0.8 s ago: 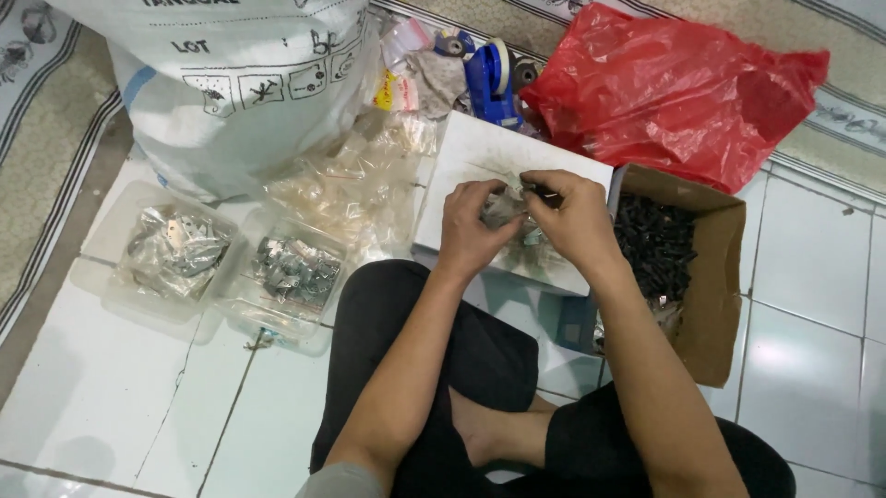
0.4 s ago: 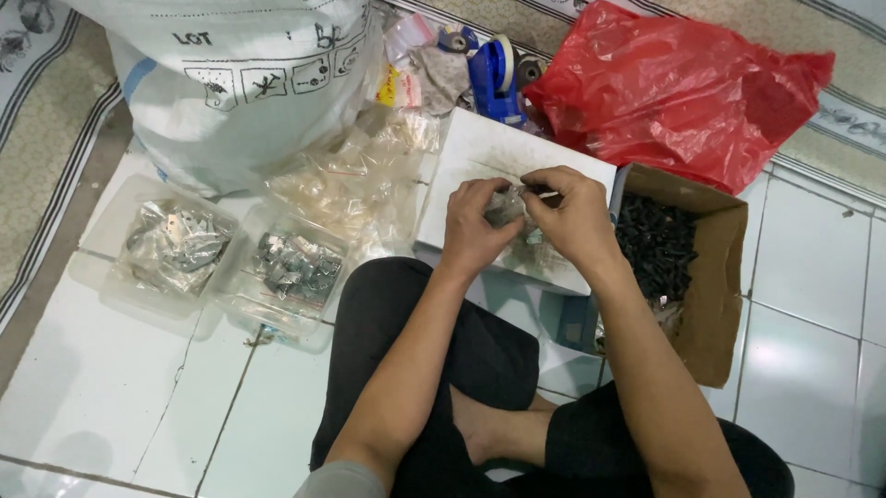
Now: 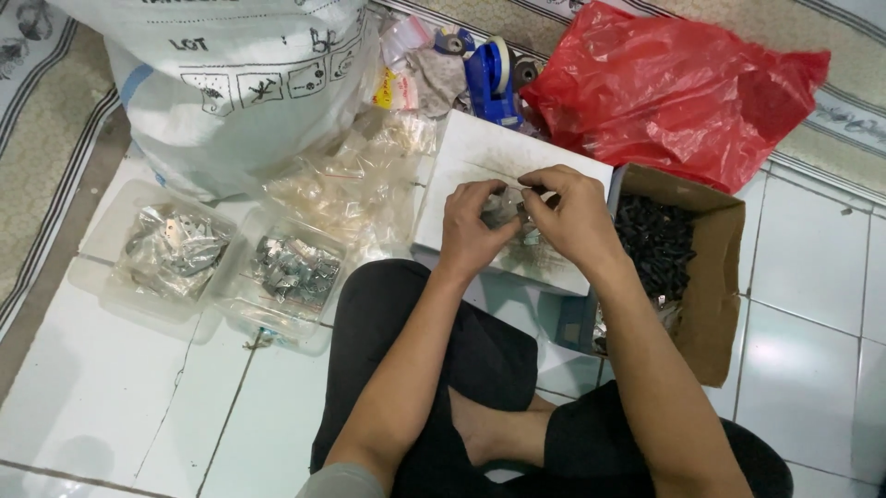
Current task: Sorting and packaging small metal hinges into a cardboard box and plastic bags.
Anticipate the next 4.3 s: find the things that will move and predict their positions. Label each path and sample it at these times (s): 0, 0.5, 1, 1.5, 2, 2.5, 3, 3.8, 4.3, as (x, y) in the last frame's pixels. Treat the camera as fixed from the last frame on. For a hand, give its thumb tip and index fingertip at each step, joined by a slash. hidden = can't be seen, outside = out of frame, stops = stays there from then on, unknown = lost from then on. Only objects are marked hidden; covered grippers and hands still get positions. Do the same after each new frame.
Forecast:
small clear plastic bag of hardware: (501, 208) (503, 206) (475, 192) (500, 204) stops
bunch of small silver screws: (530, 237) (530, 237) (532, 234) (533, 232) (540, 232) (543, 222) (539, 205) hidden hidden
left hand: (521, 220)/(506, 187) (523, 218)/(506, 186) (492, 195)/(472, 170) (523, 211)/(504, 183) stops
right hand: (525, 191)/(518, 180) (527, 198)/(527, 182) (488, 212)/(484, 199) (538, 255)/(529, 219) (528, 249)/(543, 217) (546, 231)/(545, 223) (547, 180)/(541, 170) (555, 200)/(549, 181) (543, 237)/(538, 209)

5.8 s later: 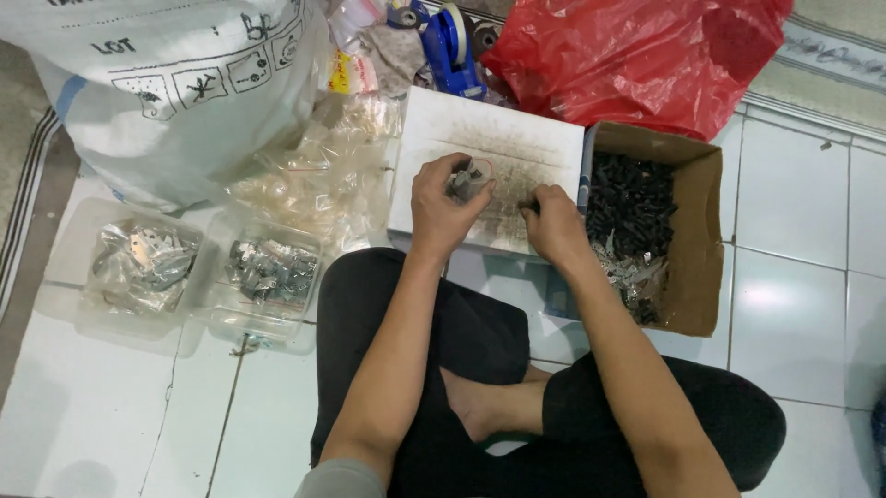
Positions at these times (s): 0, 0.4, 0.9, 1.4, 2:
small clear plastic bag of hardware: (468, 181) (469, 184) (468, 183) (471, 187) (528, 226)
small silver screw: (527, 206) (520, 163) (476, 166) hidden hidden
left hand: (493, 185)/(470, 160) (495, 189)/(472, 161) (489, 191)/(470, 159) (489, 201)/(479, 154) (523, 212)/(528, 209)
right hand: (524, 211)/(531, 201) (523, 173)/(529, 162) (490, 169)/(482, 157) (497, 186)/(492, 176) (547, 216)/(547, 213)

